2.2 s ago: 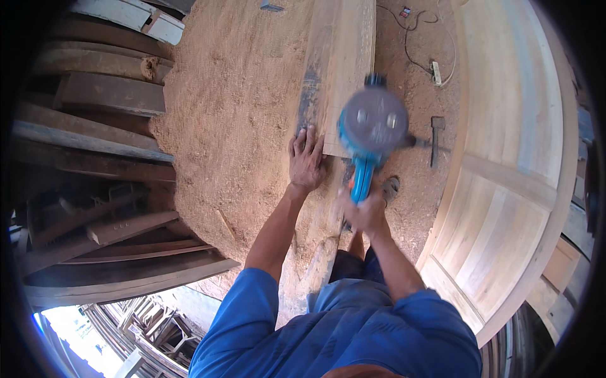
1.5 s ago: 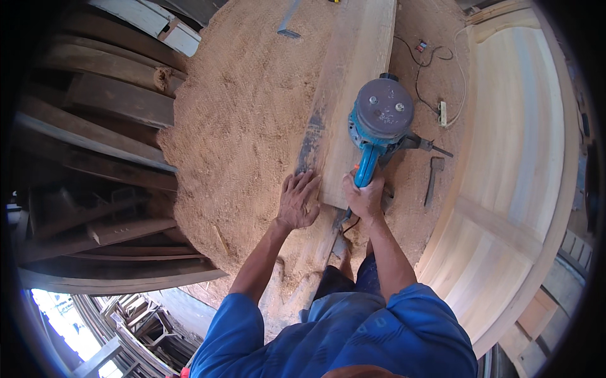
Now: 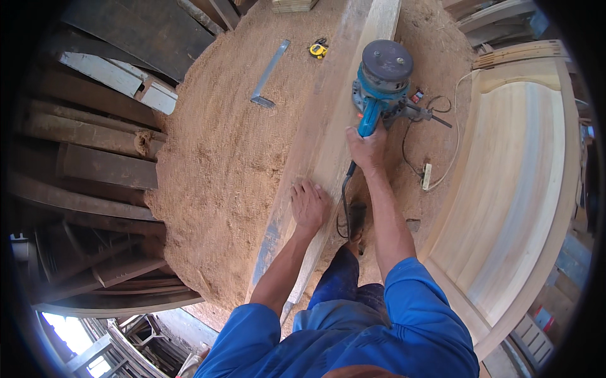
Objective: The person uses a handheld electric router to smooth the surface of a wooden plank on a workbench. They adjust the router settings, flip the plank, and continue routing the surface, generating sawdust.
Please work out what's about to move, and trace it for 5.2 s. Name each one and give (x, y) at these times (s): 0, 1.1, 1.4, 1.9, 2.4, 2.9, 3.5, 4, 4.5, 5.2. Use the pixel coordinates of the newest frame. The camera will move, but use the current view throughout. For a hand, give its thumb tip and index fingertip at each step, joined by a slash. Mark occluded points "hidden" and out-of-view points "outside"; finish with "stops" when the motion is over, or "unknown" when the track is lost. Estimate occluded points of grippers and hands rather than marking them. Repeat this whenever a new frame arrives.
teal electric router: (383, 80) (402, 25) (403, 8) outside outside outside outside outside outside outside
long pale wooden plank: (347, 115) (360, 99) (367, 75) (366, 67) (369, 68) (369, 71) (395, 6) outside stops
left hand: (318, 187)/(310, 184) (332, 168)/(321, 161) (364, 66)/(354, 69) (360, 73)/(348, 73) (360, 81)/(348, 81) (360, 82)/(346, 77) outside outside stops
right hand: (352, 127)/(360, 114) (379, 57)/(387, 50) (383, 39)/(389, 33) (389, 9)/(394, 4) outside outside outside outside outside outside

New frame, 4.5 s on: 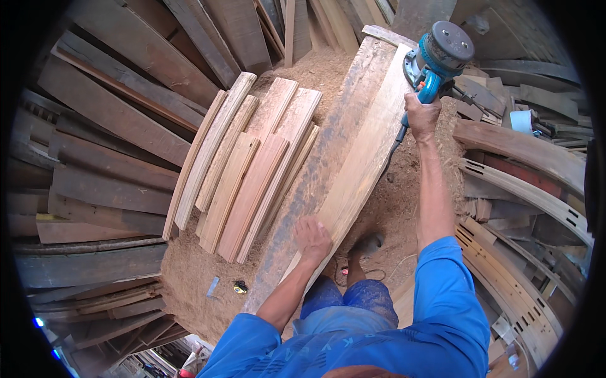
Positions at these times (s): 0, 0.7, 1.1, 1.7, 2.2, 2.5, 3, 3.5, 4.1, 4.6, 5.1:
teal electric router: (439, 57) (455, 66) (430, 193) (420, 219) stops
long pale wooden plank: (305, 265) (301, 270) (306, 268) (302, 264) (302, 267) (304, 276) (300, 276) (288, 258) (301, 244) stops
left hand: (322, 227)/(315, 219) (316, 225)/(308, 220) (310, 223)/(305, 219) (299, 222)/(292, 216) (302, 220)/(292, 212) (316, 221)/(296, 205) (335, 234)/(323, 200) (312, 228)/(313, 192) (322, 231)/(317, 200) stops
right hand: (408, 93)/(416, 85) (452, 75)/(452, 74) (428, 186)/(428, 190) (421, 221)/(422, 222) (407, 237)/(404, 237) (409, 246)/(413, 247) (393, 244)/(394, 239) (360, 156)/(383, 144) (347, 145)/(367, 135) (350, 149)/(369, 139) (348, 151)/(373, 140)

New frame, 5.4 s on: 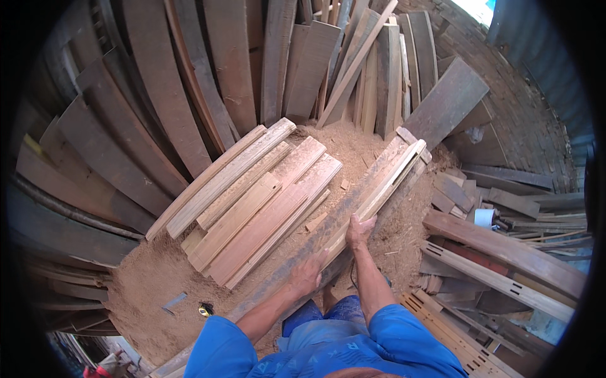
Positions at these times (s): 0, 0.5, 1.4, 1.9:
long pale wooden plank: (305, 279) (267, 309) (272, 295) (257, 309)
left hand: (318, 277)/(324, 251) (346, 261)/(337, 243) (344, 280)/(340, 269) (223, 335)/(232, 331)
right hand: (354, 215)/(373, 212) (378, 198)/(377, 190) (375, 188)/(377, 181) (373, 189)/(372, 176)

